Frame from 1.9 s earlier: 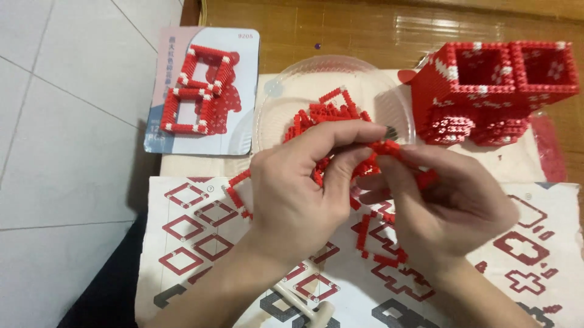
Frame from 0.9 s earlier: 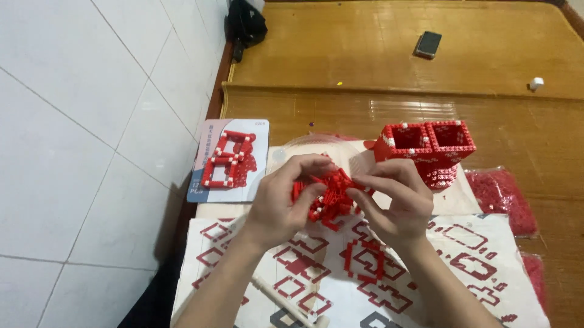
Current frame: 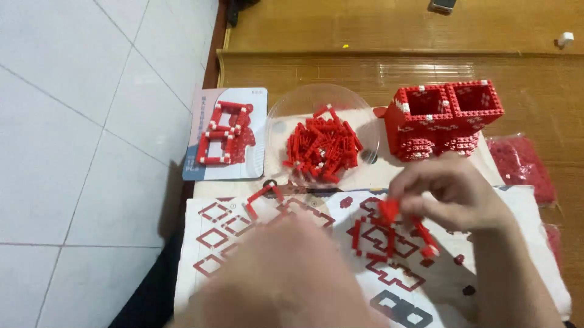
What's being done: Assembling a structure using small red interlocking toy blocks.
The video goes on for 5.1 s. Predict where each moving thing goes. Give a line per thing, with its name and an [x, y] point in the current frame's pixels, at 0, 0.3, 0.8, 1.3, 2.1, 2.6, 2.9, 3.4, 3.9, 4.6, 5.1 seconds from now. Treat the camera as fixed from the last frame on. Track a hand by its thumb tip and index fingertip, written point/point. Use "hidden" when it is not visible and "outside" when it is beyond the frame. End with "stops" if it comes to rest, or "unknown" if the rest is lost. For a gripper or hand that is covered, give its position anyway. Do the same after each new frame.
partly built red block frame: [406, 228] [382, 228] [387, 199] [392, 199] [388, 201] [386, 198] [386, 199] [391, 202] [389, 209] [391, 203] [395, 208]
small white toy hammer: [298, 280] [298, 280] [309, 295] [359, 195] [359, 192] [352, 188] [361, 195] [363, 192] [360, 199] [358, 191] [369, 201]
right hand: [388, 183]/[379, 179] [377, 212]/[373, 207] [387, 182]/[397, 178] [399, 190]/[401, 189] [400, 188]/[395, 187] [392, 187]/[392, 189] [392, 190]/[391, 191] [400, 192]/[398, 183] [396, 195]/[400, 186] [401, 190]/[399, 186] [402, 186]/[397, 184]

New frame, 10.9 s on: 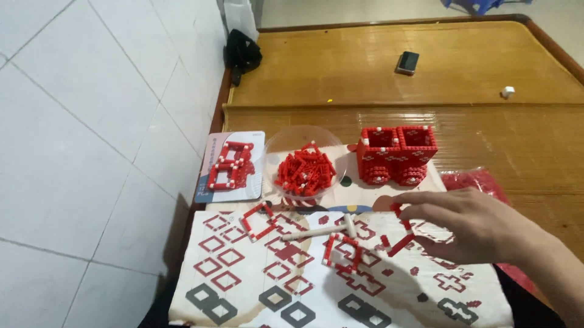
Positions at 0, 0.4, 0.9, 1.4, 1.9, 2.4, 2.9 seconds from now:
partly built red block frame: [400, 230] [413, 222] [370, 207] [324, 173] [319, 159] [326, 169] [349, 173]
left hand: outside/[109, 313] [74, 298]/[97, 264] [153, 281]/[174, 241] [319, 178]/[325, 161] [316, 160]/[307, 142] [322, 170]/[322, 167] [293, 157]/[297, 153]
right hand: [417, 242]/[404, 217] [431, 242]/[435, 210] [398, 215]/[389, 198] [337, 180]/[336, 161] [311, 199]/[338, 152] [331, 216]/[344, 170] [343, 207]/[352, 154]

